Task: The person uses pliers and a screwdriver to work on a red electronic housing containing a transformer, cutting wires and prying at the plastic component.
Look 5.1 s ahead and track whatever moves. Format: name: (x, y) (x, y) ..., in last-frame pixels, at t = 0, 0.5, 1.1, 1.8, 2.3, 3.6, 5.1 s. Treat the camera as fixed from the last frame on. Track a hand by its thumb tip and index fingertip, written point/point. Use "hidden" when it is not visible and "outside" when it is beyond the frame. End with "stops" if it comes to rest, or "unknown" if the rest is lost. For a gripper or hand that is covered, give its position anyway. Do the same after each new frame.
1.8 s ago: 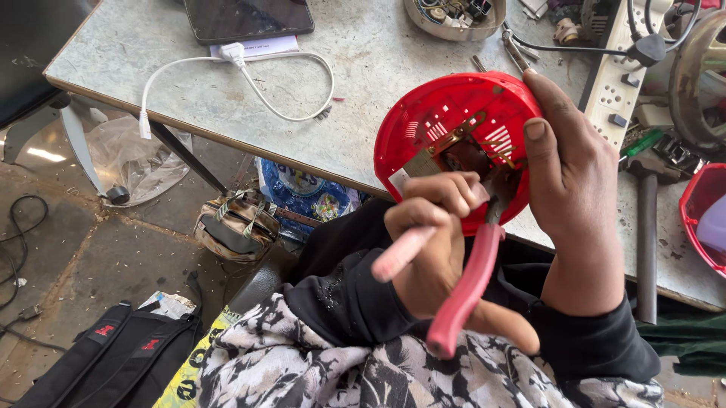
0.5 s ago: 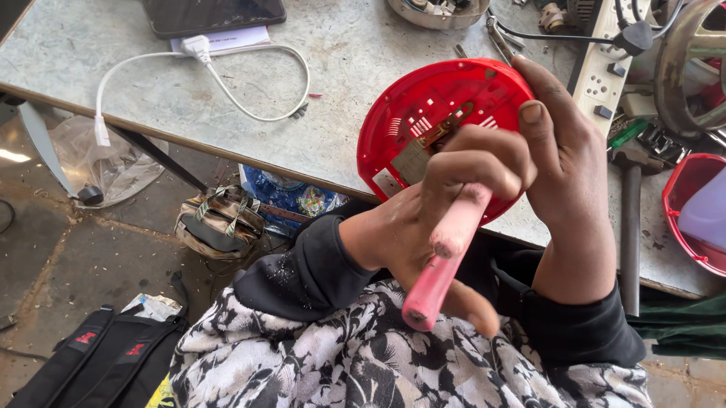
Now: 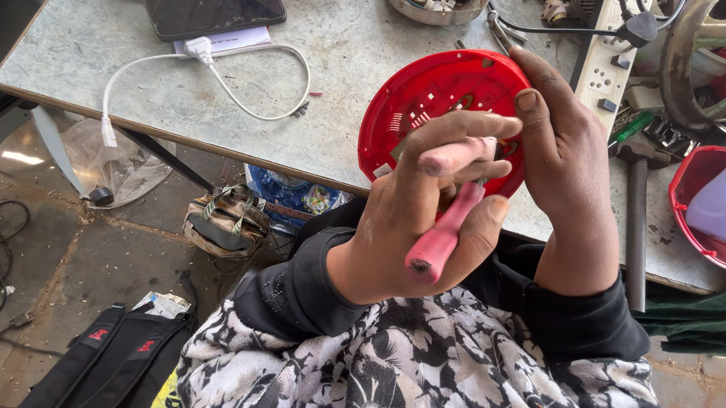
round red plastic housing with transformer: (445, 119) (446, 125) (445, 128) (449, 134) (450, 129) (461, 136) (456, 141)
pliers with pink handles: (456, 193) (475, 229) (463, 220) (475, 229) (478, 218) (504, 225) (479, 246)
left hand: (504, 193)/(485, 135) (495, 239)/(499, 158) (514, 251)/(461, 182) (497, 278)/(483, 214) (479, 271)/(492, 180) (526, 262)/(516, 214) (542, 284)/(485, 214)
right hand: (528, 90)/(521, 51) (518, 94)/(517, 51) (523, 85)/(520, 49) (527, 97)/(527, 57) (526, 99)/(527, 56) (544, 102)/(540, 61) (541, 103)/(537, 66)

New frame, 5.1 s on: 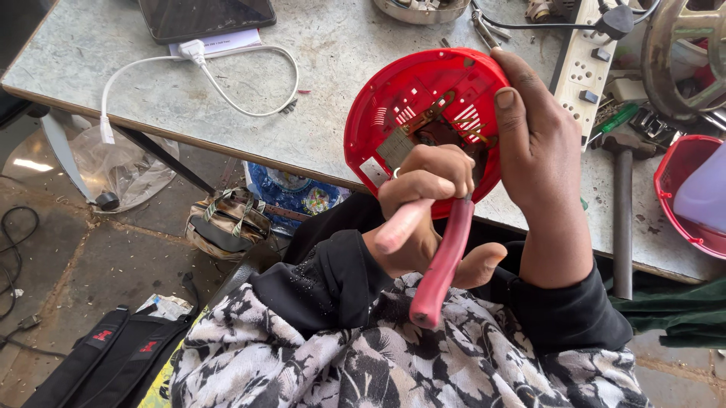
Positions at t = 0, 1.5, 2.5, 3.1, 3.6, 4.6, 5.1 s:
round red plastic housing with transformer: (429, 127) (391, 146) (437, 127) (408, 126) (400, 130) (414, 129) (412, 130)
pliers with pink handles: (442, 221) (323, 173) (377, 199) (421, 240) (418, 243) (425, 229) (425, 232)
left hand: (504, 257)/(444, 188) (310, 183)/(261, 132) (419, 228)/(351, 167) (412, 294)/(393, 224) (351, 289)/(360, 272) (376, 259)/(391, 256) (382, 241)/(392, 239)
right hand: (504, 87)/(501, 53) (450, 180)/(465, 125) (494, 175)/(533, 118) (434, 209)/(455, 203) (441, 218)/(457, 217) (437, 215)/(456, 203) (437, 212)/(451, 204)

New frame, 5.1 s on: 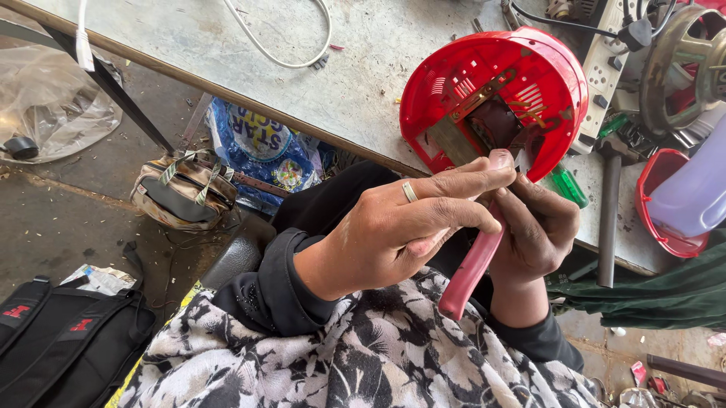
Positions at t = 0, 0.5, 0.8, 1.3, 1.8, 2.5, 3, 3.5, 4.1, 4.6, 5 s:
round red plastic housing with transformer: (493, 107) (495, 104) (494, 104) (502, 104) (505, 112) (503, 111) (506, 109) (523, 121) (475, 117) (468, 116) (465, 108)
pliers with pink handles: (490, 215) (490, 210) (487, 210) (479, 207) (486, 215) (498, 214) (465, 191) (416, 133) (391, 101) (392, 88) (382, 91)
long screwdriver with green handle and yellow shaft: (565, 181) (565, 181) (565, 181) (565, 181) (565, 181) (565, 181) (565, 181) (565, 181) (556, 136) (509, 200) (487, 238)
left hand: (459, 221)/(490, 219) (466, 218)/(493, 213) (469, 228)/(496, 213) (500, 287)/(476, 204) (533, 300)/(484, 213) (539, 262)/(483, 198) (489, 201)/(441, 150) (330, 121)/(333, 8) (314, 54)/outside (321, 22)/outside (320, 24)/outside
right hand: (481, 195)/(503, 189) (483, 192)/(504, 184) (483, 195)/(503, 184) (486, 191)/(496, 182) (495, 195)/(513, 179) (533, 180)/(555, 128) (498, 179)/(544, 133) (442, 217)/(524, 162) (540, 184)/(570, 154) (537, 269)/(530, 236) (530, 298)/(521, 269)

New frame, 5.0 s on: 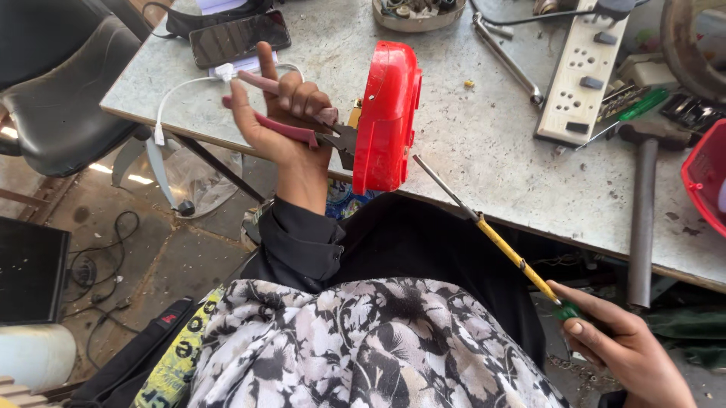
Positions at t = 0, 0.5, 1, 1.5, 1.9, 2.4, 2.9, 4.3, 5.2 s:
round red plastic housing with transformer: (386, 118) (384, 114) (296, 97) (255, 78) (289, 85) (298, 92) (292, 93) (324, 88) (275, 89)
pliers with pink handles: (297, 119) (270, 126) (252, 123) (246, 142) (279, 138) (280, 144) (274, 144) (278, 183) (238, 169)
long screwdriver with green handle and yellow shaft: (510, 254) (523, 163) (371, 73) stops
left hand: (224, 85)/(260, 44) (184, 118)/(189, 60) (203, 116)/(212, 65) (166, 129)/(230, 83) (169, 131)/(249, 85) (180, 128)/(249, 73) (201, 122)/(247, 70) (333, 121)/(324, 120) (203, 160)/(187, 140)
right hand: (567, 325)/(559, 290) (547, 236)/(549, 206) (448, 124)/(445, 84) (309, 143)/(296, 114) (360, 143)/(356, 128) (353, 143)/(351, 122) (330, 148)/(330, 120) (294, 159)/(294, 122) (286, 157)/(294, 128)

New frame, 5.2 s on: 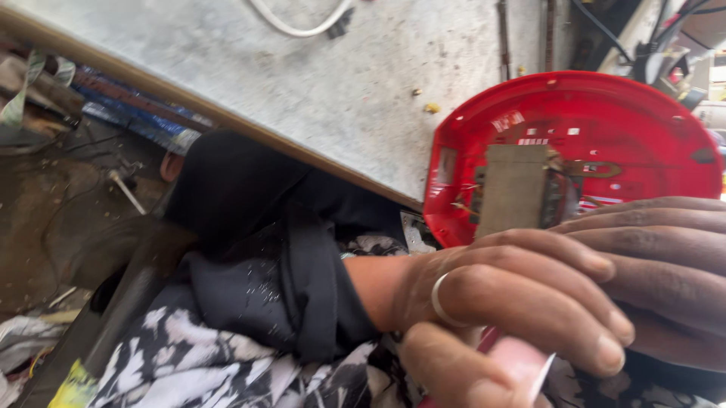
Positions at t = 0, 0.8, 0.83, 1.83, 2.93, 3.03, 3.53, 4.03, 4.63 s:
round red plastic housing with transformer: (571, 176) (577, 201) (584, 204) (515, 176) (577, 204) (573, 197) (569, 210) (548, 192) (549, 190)
pliers with pink handles: (513, 360) (490, 325) (494, 326) (451, 190) (500, 275) (511, 273) (514, 290) (501, 277) (500, 275)
long screwdriver with green handle and yellow shaft: (504, 54) (504, 54) (504, 54) (478, 132) (523, 193) stops
left hand: outside/(539, 392) (540, 352)/(459, 240) (539, 349)/(453, 235) (489, 192)/(464, 37) (518, 363)/(526, 365) (514, 351)/(542, 360) (487, 381)/(526, 364) (450, 394)/(457, 342) outside/(457, 365)
right hand: (591, 345)/(559, 256) outside outside (490, 199)/(499, 181) (492, 203)/(519, 202) (512, 200)/(539, 198) (481, 335)/(477, 281) (495, 294)/(467, 264) (489, 293)/(460, 260)

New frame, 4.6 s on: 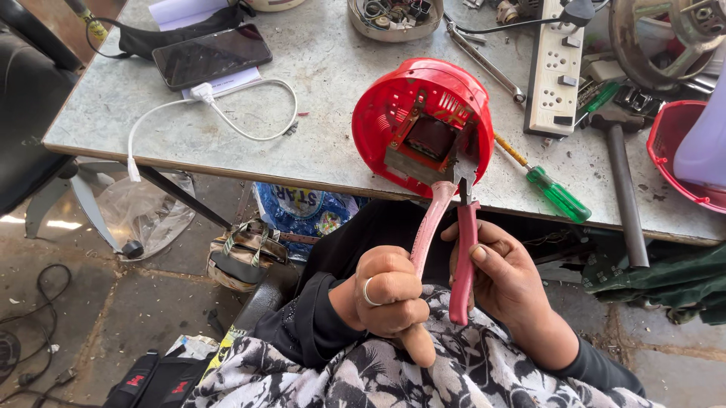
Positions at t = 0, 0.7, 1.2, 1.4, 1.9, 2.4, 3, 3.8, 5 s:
round red plastic housing with transformer: (423, 128) (432, 130) (449, 146) (449, 148) (432, 151) (436, 149) stops
pliers with pink handles: (454, 218) (463, 214) (510, 209) (515, 203) (517, 206) (526, 206) (524, 207) (520, 203) (533, 196)
left hand: (442, 365)/(419, 304) (412, 82)/(412, 44) (431, 133)/(420, 79) (426, 136)/(416, 85) (492, 255)/(535, 246) (520, 268)/(568, 262) (517, 266)/(563, 268) (516, 267)/(552, 260) (530, 264)/(565, 254)
right hand: (478, 248)/(451, 232) (494, 236)/(461, 223) (548, 219)/(511, 206) (556, 209)/(522, 194) (562, 214)/(526, 199) (576, 209)/(533, 197) (577, 208)/(533, 193) (558, 206)/(533, 185) (597, 193)/(544, 168)

